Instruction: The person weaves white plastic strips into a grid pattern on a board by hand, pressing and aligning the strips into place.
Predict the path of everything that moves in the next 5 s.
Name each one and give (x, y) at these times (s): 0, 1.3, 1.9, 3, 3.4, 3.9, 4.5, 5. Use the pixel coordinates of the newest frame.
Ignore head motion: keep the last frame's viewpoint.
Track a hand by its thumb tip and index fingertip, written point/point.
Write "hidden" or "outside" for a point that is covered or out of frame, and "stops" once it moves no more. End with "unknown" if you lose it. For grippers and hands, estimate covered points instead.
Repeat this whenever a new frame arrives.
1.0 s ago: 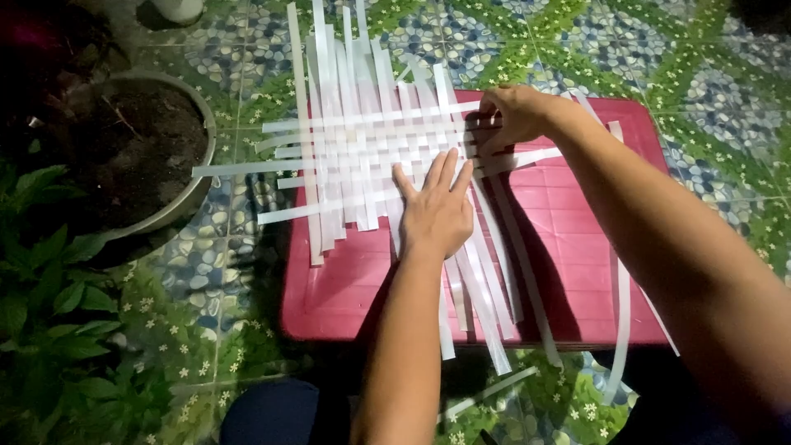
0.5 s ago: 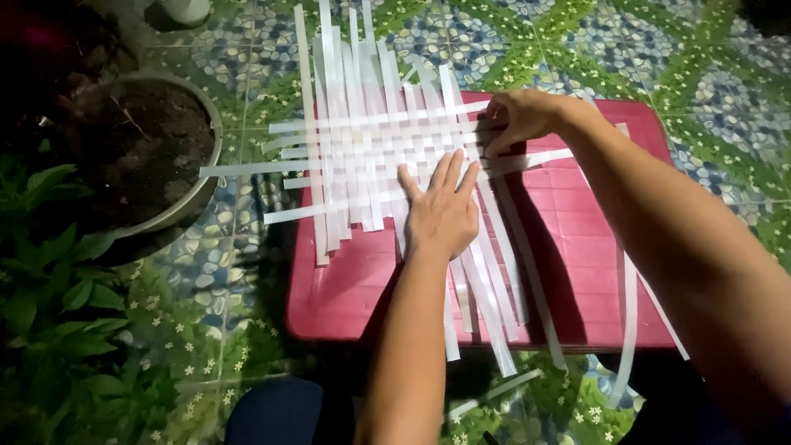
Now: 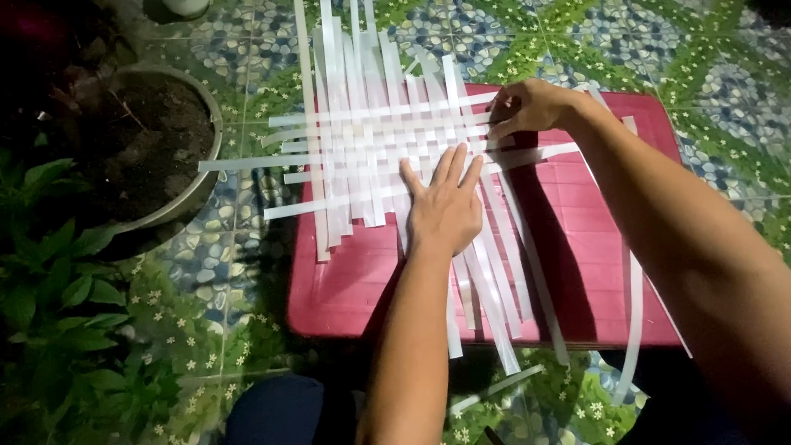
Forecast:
long white plastic strip: (523, 235) (542, 214) (543, 217) (543, 216) (542, 215) (553, 215) (555, 212) (562, 216)
right hand: (492, 136)/(495, 117) (483, 126)/(498, 113) (481, 111)/(491, 92) (480, 106)/(473, 105) (484, 113)/(477, 110) (480, 101)/(484, 111) (478, 108)/(484, 116) (503, 138)/(490, 99)

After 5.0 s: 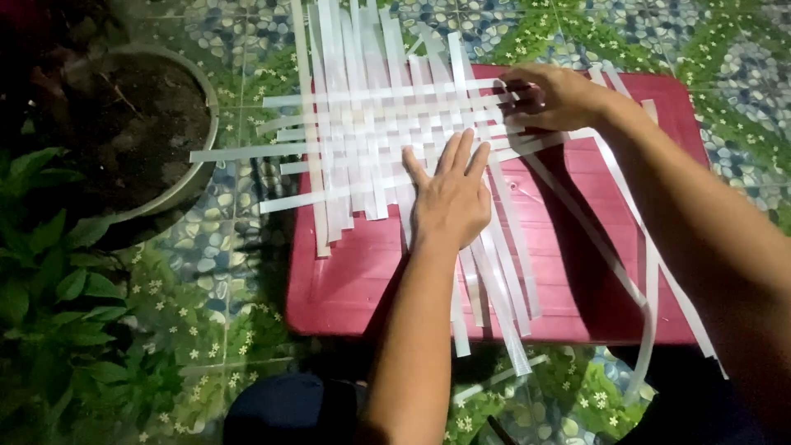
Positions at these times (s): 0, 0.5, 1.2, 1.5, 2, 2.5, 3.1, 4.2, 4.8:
long white plastic strip: (573, 208) (588, 205) (589, 206) (564, 200) (553, 204) (551, 203) (540, 209) (536, 202) (556, 180)
right hand: (513, 125)/(500, 82) (500, 112)/(493, 81) (502, 116)/(499, 93) (500, 117)/(501, 98) (499, 121)/(499, 98) (495, 118)/(486, 93) (493, 119)/(490, 95) (495, 118)/(485, 88) (489, 102)/(489, 83)

